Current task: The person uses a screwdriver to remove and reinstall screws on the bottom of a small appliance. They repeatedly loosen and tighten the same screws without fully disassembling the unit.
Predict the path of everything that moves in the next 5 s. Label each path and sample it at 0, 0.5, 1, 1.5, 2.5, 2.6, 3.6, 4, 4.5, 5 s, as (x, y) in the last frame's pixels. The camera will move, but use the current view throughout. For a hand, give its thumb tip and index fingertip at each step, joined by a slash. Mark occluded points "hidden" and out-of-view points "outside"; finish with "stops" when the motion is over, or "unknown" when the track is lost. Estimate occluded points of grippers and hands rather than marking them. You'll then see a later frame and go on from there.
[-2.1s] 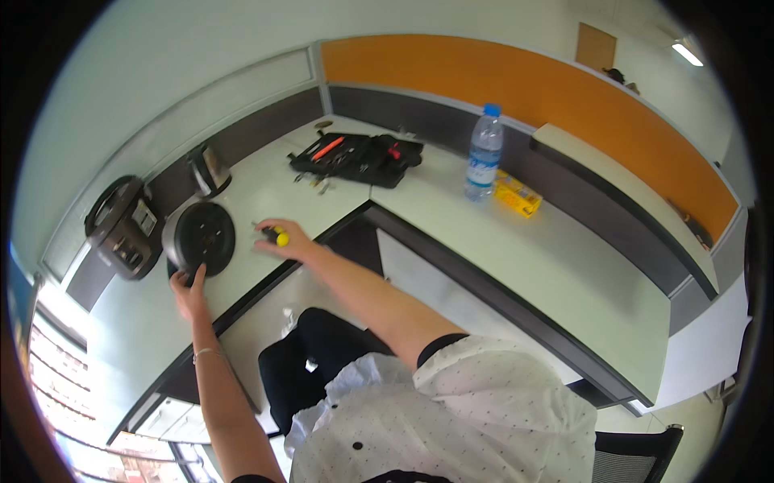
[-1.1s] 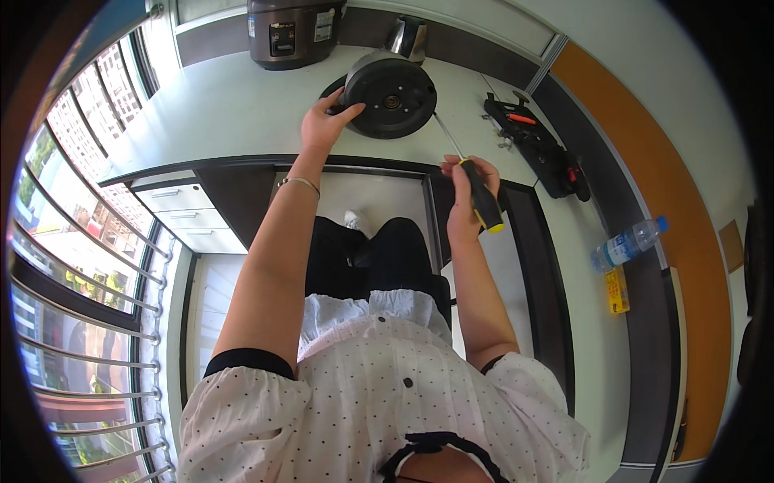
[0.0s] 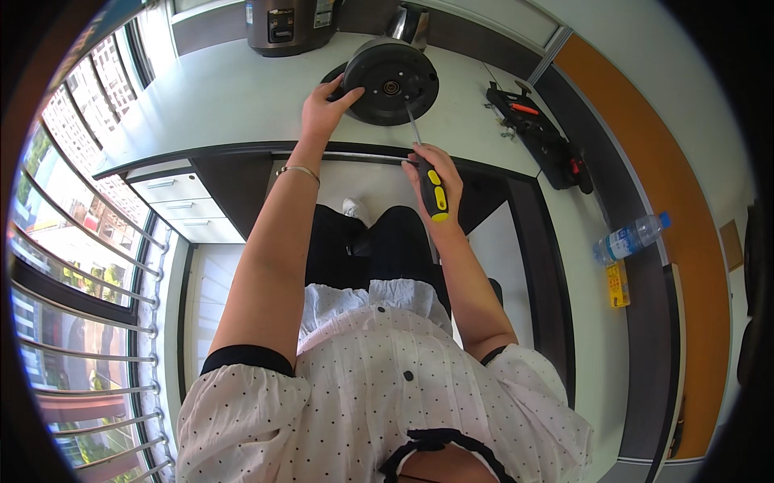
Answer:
black and yellow screwdriver: (428, 173) (430, 171) (429, 171) (426, 172) (454, 183) (459, 181) (440, 193) (438, 197) (446, 191) (423, 174)
right hand: (406, 166)/(416, 147) (407, 167)/(416, 145) (406, 166)/(416, 146) (404, 167)/(414, 146) (495, 195)/(446, 154) (500, 190)/(450, 156) (432, 191)/(429, 168) (420, 204)/(432, 176) (428, 206)/(451, 170) (412, 189)/(424, 147)

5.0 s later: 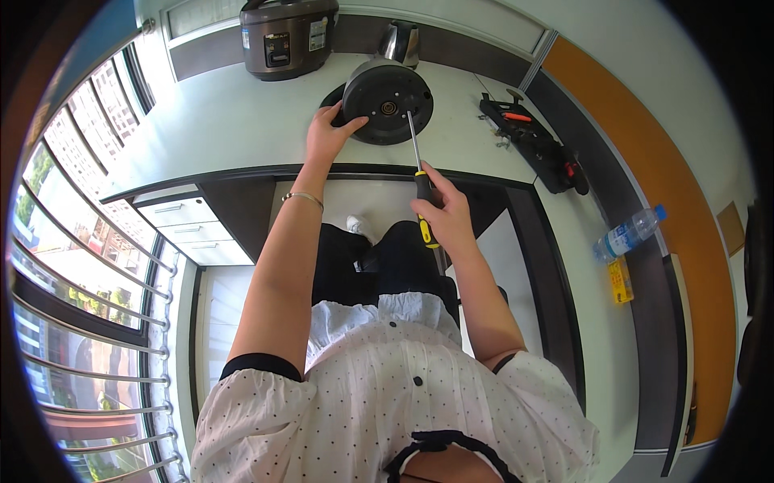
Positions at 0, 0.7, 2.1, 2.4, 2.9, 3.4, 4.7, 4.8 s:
black and yellow screwdriver: (423, 190) (425, 178) (421, 170) (421, 170) (421, 170) hidden (425, 168) (426, 167)
right hand: (414, 205)/(423, 164) (423, 178)/(428, 154) (415, 172)/(420, 143) stops

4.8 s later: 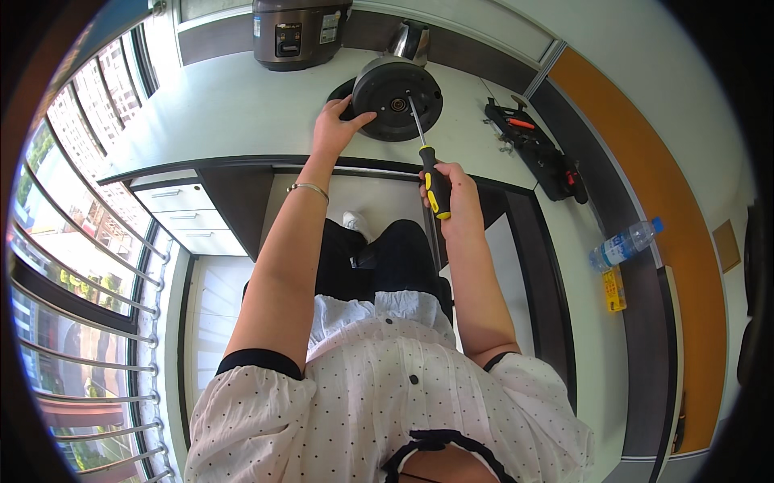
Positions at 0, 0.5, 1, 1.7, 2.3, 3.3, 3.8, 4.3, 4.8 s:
black and yellow screwdriver: (432, 167) (429, 168) (428, 170) (462, 201) (483, 202) (458, 199) (435, 189) stops
right hand: (439, 165)/(424, 164) (431, 167)/(420, 161) (425, 173)/(418, 159) (459, 205)/(458, 192) (486, 195)/(484, 189) (450, 217)/(464, 186) (427, 206)/(440, 176) stops

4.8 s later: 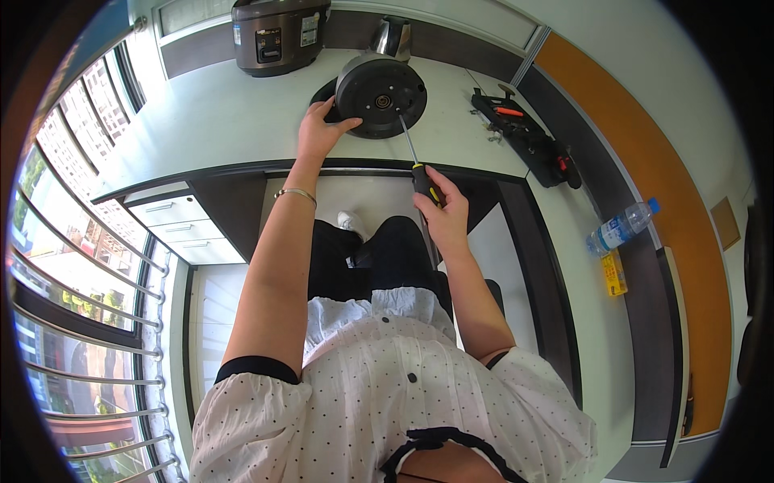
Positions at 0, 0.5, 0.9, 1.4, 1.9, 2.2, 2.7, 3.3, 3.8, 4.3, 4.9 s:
black and yellow screwdriver: (423, 180) (423, 179) (423, 180) (431, 181) (432, 178) (433, 179) (441, 173) (442, 170) (444, 168) (439, 168) (437, 170)
right hand: (414, 197)/(425, 168) (413, 196)/(425, 167) (417, 194)/(429, 167) (436, 183)/(422, 178) (433, 181)/(423, 174) (430, 187)/(427, 173) (442, 189)/(442, 170) (443, 185)/(452, 168) (441, 188)/(456, 168) (441, 192)/(448, 168) (433, 190)/(444, 166)

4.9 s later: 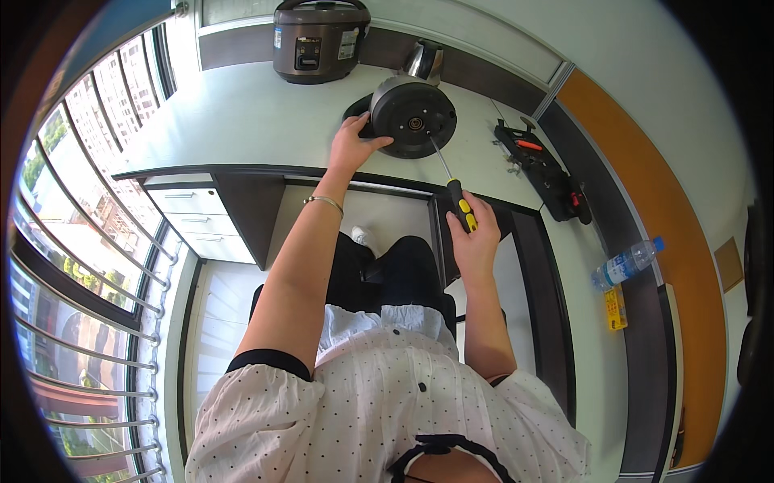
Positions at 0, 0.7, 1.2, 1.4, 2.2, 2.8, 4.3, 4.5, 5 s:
right hand: (453, 214)/(465, 192) (468, 205)/(465, 194) (458, 208)/(472, 191) (469, 204)/(473, 195) (468, 202)/(471, 196) (465, 206)/(468, 193) (473, 202)/(475, 191) (470, 205)/(478, 191) (466, 213)/(472, 190)

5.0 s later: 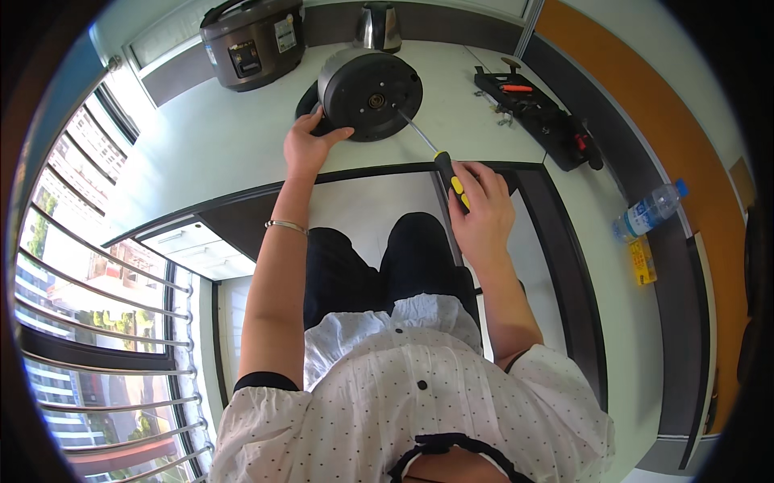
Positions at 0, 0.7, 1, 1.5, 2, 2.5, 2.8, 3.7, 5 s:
black and yellow screwdriver: (447, 169) (457, 182) (414, 194) (361, 186) (358, 186) (372, 180) (362, 172) (464, 170) (446, 162)
left hand: (348, 132)/(323, 109) (335, 128)/(308, 113) (397, 168)/(402, 171) (333, 145)/(355, 162) (337, 149)/(357, 168) (350, 145)/(370, 165) (333, 139)/(361, 155) (341, 122)/(326, 114) (353, 129)/(323, 100)
right hand: (457, 190)/(457, 164) (456, 202)/(464, 184) (420, 221)/(430, 197) (449, 132)/(449, 120) (455, 114)/(459, 111) (450, 120)/(452, 110) (458, 116)/(461, 102) (470, 209)/(477, 184) (448, 192)/(459, 170)

